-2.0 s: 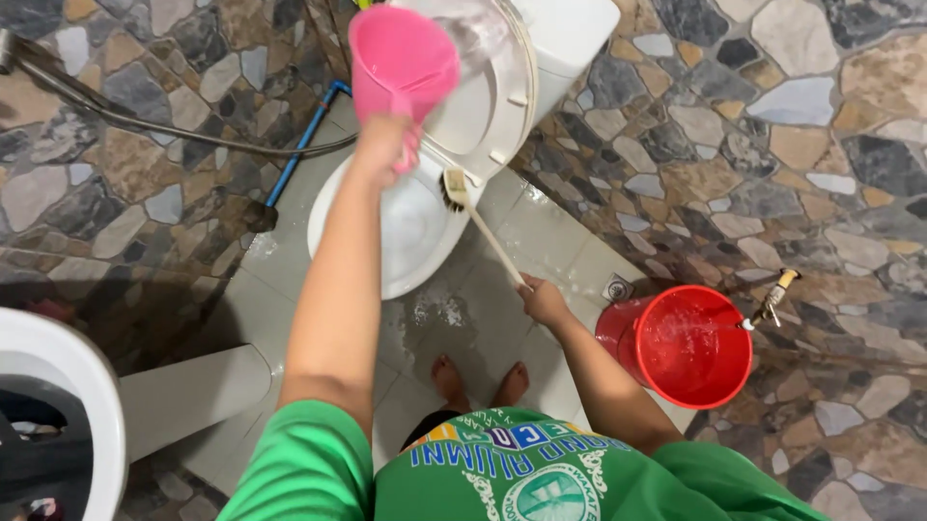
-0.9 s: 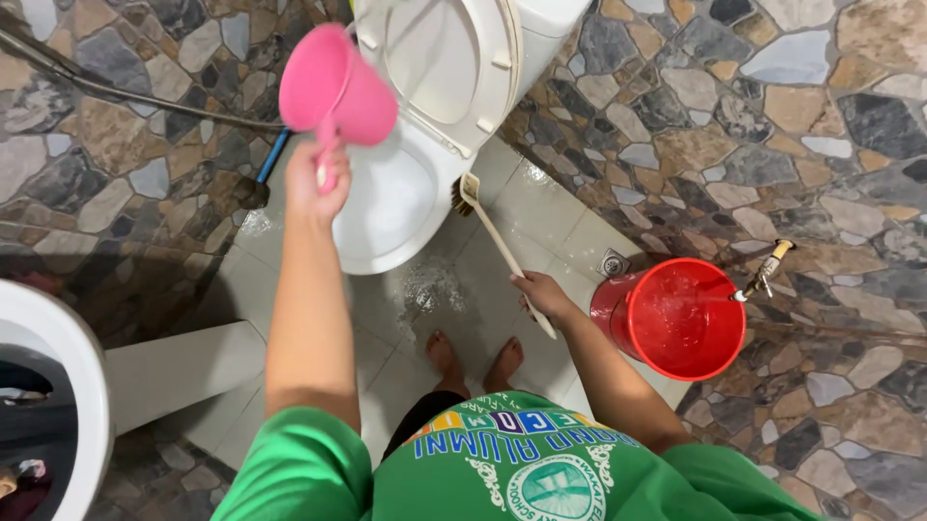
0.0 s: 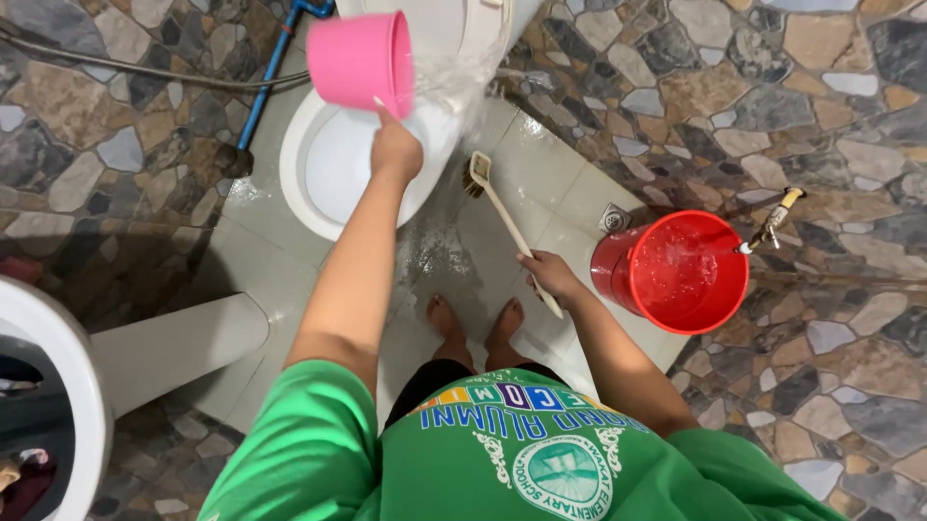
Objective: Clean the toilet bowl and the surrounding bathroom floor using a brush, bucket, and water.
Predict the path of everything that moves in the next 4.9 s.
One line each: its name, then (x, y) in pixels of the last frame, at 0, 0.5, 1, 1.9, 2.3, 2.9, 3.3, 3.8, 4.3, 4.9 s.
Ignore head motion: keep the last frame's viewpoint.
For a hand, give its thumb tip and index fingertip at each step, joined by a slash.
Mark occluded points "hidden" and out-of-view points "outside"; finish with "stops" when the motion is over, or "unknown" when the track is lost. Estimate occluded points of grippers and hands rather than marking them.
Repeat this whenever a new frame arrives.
pink plastic water dipper: (361, 65) (494, 189) (630, 253) (647, 257) (502, 188) (362, 171) (275, 242) (192, 159) (240, 147) (543, 256)
long-handled cream toilet brush: (511, 229) (552, 278) (572, 335) (585, 329) (549, 301) (481, 282) (470, 248) (435, 243) (455, 238) (537, 247)
left hand: (404, 144)/(377, 105) (490, 235)/(491, 241) (594, 268)/(596, 255) (619, 303)/(616, 297) (509, 223)/(514, 241) (375, 202)/(378, 212) (296, 271)/(296, 272) (240, 192)/(237, 188) (309, 184)/(307, 182) (512, 306)/(514, 306)
right hand: (518, 256)/(515, 259) (554, 303)/(549, 307) (571, 341)/(564, 352) (584, 342)/(579, 350) (551, 319)/(548, 327) (490, 302)/(493, 310) (475, 281)/(481, 280) (442, 276)/(443, 268) (469, 274)/(471, 281) (525, 295)/(516, 293)

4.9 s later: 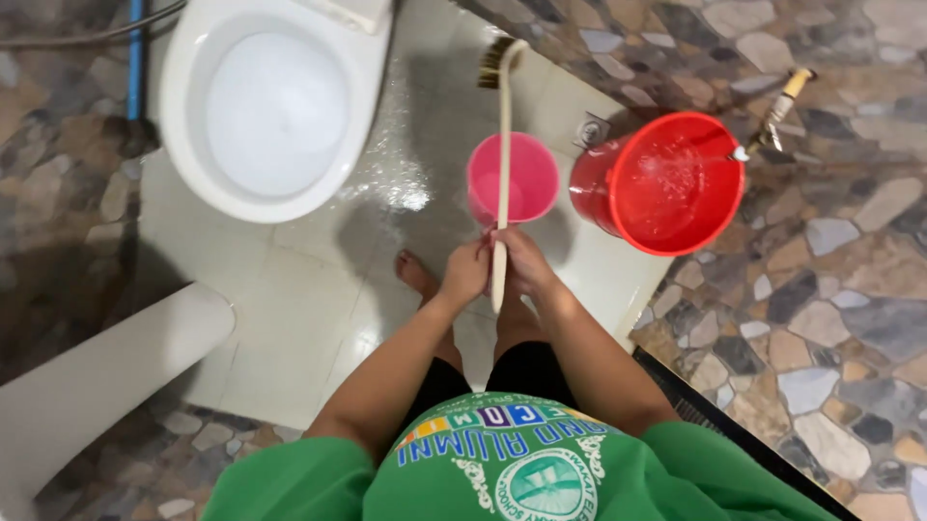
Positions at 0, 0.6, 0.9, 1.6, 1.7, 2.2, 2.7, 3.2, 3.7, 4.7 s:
pink plastic water dipper: (513, 181) (604, 160) (661, 187) (653, 187) (636, 200) (532, 185) (447, 95) (440, 111) (330, 128) (629, 195)
long-handled cream toilet brush: (504, 171) (512, 173) (508, 209) (493, 200) (494, 197) (445, 204) (398, 275) (379, 281) (362, 300) (443, 274)
left hand: (484, 245)/(488, 243) (533, 202)/(529, 203) (523, 235)/(522, 242) (513, 222)/(512, 225) (511, 215)/(510, 216) (459, 222)/(460, 236) (414, 297)/(413, 305) (396, 307)/(402, 317) (383, 318)/(391, 331) (455, 301)/(452, 309)
right hand: (496, 231)/(487, 230) (578, 230)/(578, 204) (652, 229)/(667, 204) (658, 244)/(655, 239) (652, 263)/(648, 251) (567, 234)/(561, 236) (465, 114)/(457, 112) (455, 146)/(465, 153) (353, 160)/(364, 165) (608, 213)/(602, 223)

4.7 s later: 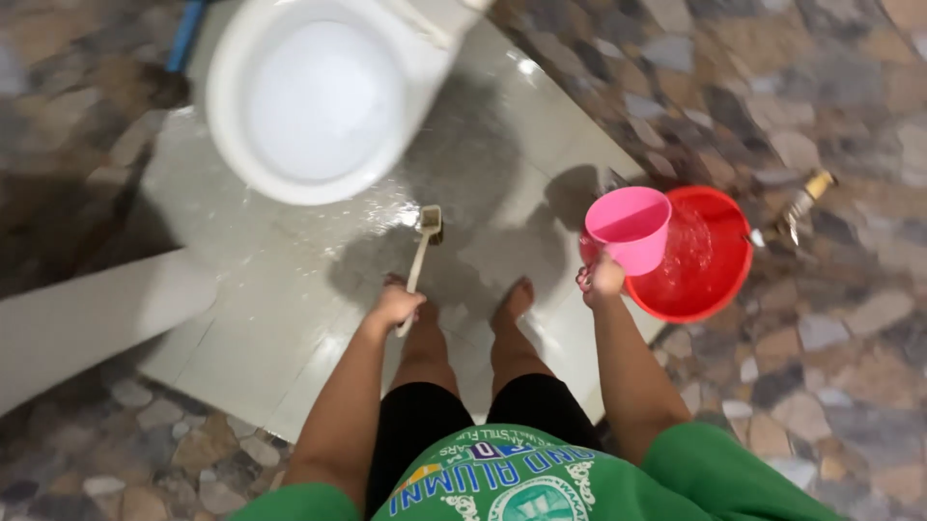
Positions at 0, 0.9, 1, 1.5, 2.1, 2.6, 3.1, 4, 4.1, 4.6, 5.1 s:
pink plastic water dipper: (629, 230) (636, 243) (643, 244) (572, 237) (480, 110) (498, 248) (392, 183) (354, 263) (339, 246) (438, 431) (409, 275)
long-handled cream toilet brush: (419, 265) (490, 266) (485, 266) (464, 277) (418, 333) (414, 363) (392, 359) (330, 388) (337, 390) (306, 393) (361, 380)
left hand: (423, 297)/(418, 305) (489, 292)/(484, 296) (485, 291)/(481, 296) (471, 305)/(471, 310) (433, 357)/(440, 356) (435, 377)/(445, 377) (420, 378)/(429, 378) (371, 398)/(377, 396) (375, 398)/(382, 395) (361, 404)/(365, 401) (396, 394)/(402, 393)
right hand: (604, 244)/(595, 252) (622, 281)/(619, 283) (628, 291)/(625, 291) (593, 300)/(595, 302) (500, 153)/(501, 160) (502, 238)/(503, 247) (434, 229)/(439, 231) (396, 259)/(397, 261) (395, 273)/(387, 256) (451, 416)/(449, 409) (464, 256)/(464, 265)

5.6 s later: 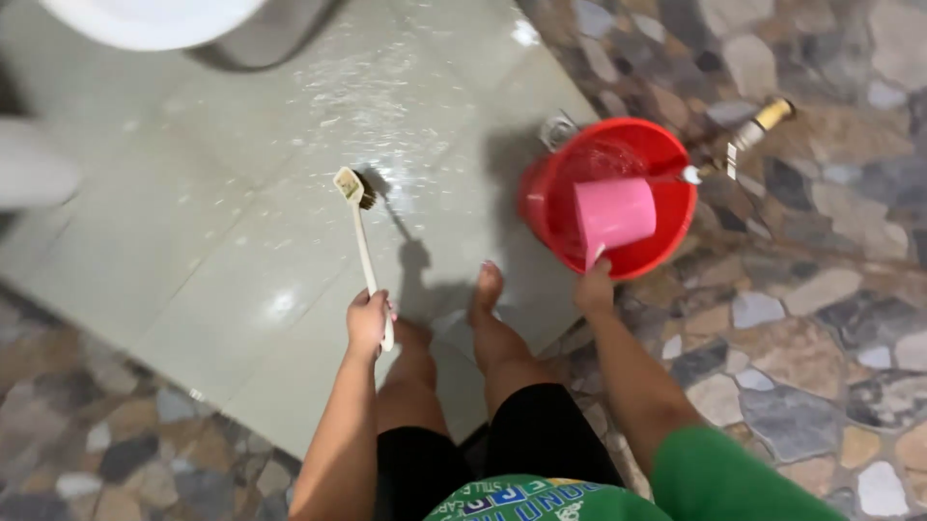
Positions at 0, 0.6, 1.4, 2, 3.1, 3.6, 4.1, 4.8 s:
pink plastic water dipper: (614, 214) (606, 202) outside outside outside outside (443, 98) (566, 226)
long-handled cream toilet brush: (365, 256) (446, 242) (339, 217) (151, 179) (26, 136) (3, 145) (116, 176) (342, 177)
left hand: (382, 288)/(387, 287) (453, 276)/(454, 279) (357, 260)/(364, 266) (184, 221)/(199, 229) (64, 172)/(88, 191) (37, 185)/(57, 204) (124, 210)/(127, 236) (324, 215)/(325, 221)
right hand: (580, 269)/(599, 258) (587, 247)/(589, 248) (486, 34)/(484, 45) outside outside outside (422, 106)/(410, 113) (513, 249)/(524, 247)

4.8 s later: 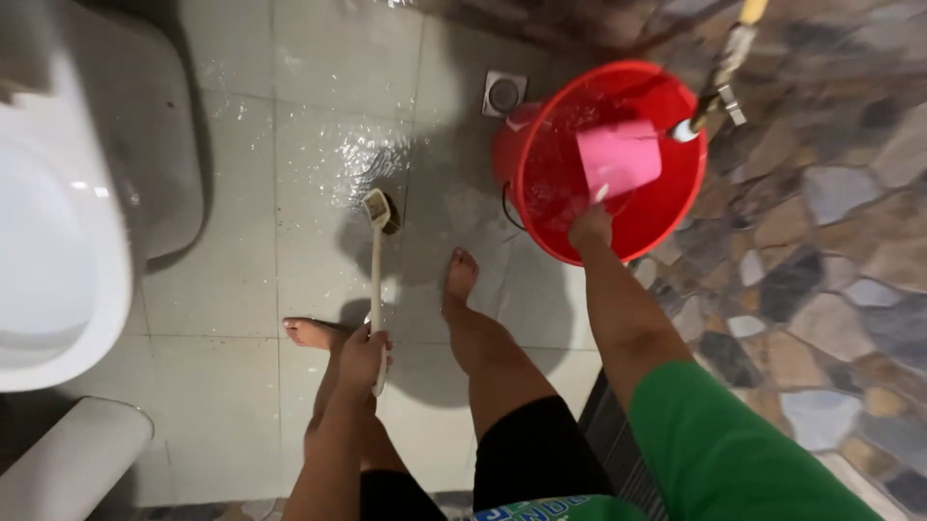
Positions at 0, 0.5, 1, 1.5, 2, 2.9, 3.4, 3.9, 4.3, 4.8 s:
pink plastic water dipper: (618, 159) (593, 158) (539, 153) outside (129, 194) outside outside outside (237, 240) (45, 121)
long-handled cream toilet brush: (377, 288) (383, 292) (360, 293) (247, 398) (166, 434) (187, 420) (191, 428) (167, 435) (94, 411) outside
left hand: (384, 332)/(389, 334) (392, 324)/(397, 326) (373, 328)/(382, 337) (272, 420)/(287, 429) (192, 453)/(213, 458) (210, 444)/(229, 453) (213, 448)/(232, 451) (198, 463)/(214, 465) (129, 453)/(143, 459) outside
right hand: (578, 219)/(588, 208) (586, 224)/(582, 224) (553, 262)/(546, 253) outside (183, 200)/(174, 216) (53, 207)/(60, 207) outside outside (251, 237)/(247, 237) (173, 222)/(171, 227)

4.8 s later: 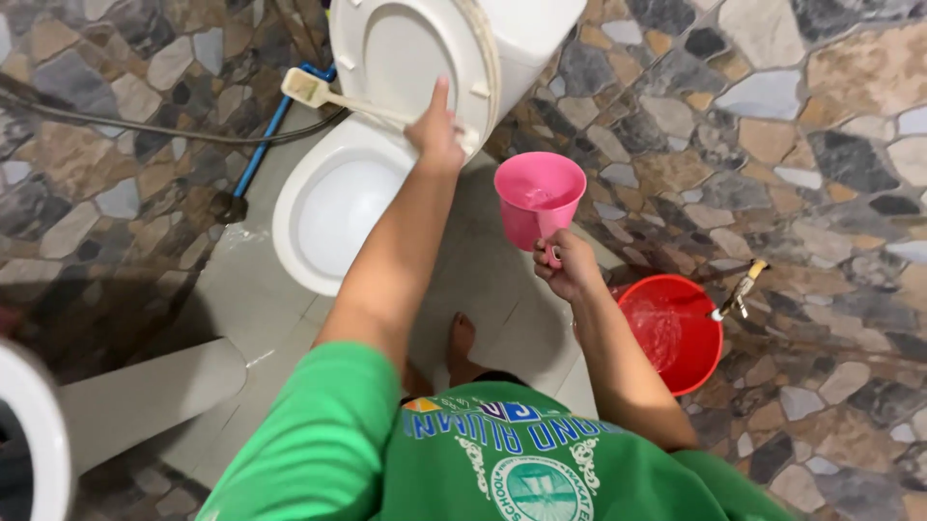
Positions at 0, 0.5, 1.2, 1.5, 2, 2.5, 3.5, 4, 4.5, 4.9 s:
pink plastic water dipper: (539, 200) (564, 203) (459, 229) (363, 238) (423, 169) (432, 225) (634, 322) (620, 311) (632, 309) (500, 234)
long-handled cream toilet brush: (380, 111) (351, 38) (279, 313) (283, 310) (291, 306) (303, 297) (478, 326) (493, 329) (498, 316) (427, 345)
white toilet seat: (410, 61) (380, 57) (331, 204) (332, 208) (339, 203) (345, 197) (330, 202) stops
left hand: (444, 80)/(433, 112) (443, 30)/(386, 67) (315, 277)/(323, 287) (320, 281)/(326, 290) (326, 281)/(333, 290) (333, 276)/(343, 287) (490, 346)/(490, 350) (494, 343)/(494, 346) (502, 334)/(503, 339) (434, 367)/(435, 374)
right hand: (549, 240)/(546, 242) (575, 247)/(573, 246) (489, 283)/(485, 269) (399, 274)/(401, 260) (439, 203)/(436, 208) (458, 303)/(461, 267) (611, 344)/(615, 345) (614, 348)/(612, 351) (628, 364)/(624, 359) (522, 247)/(515, 247)

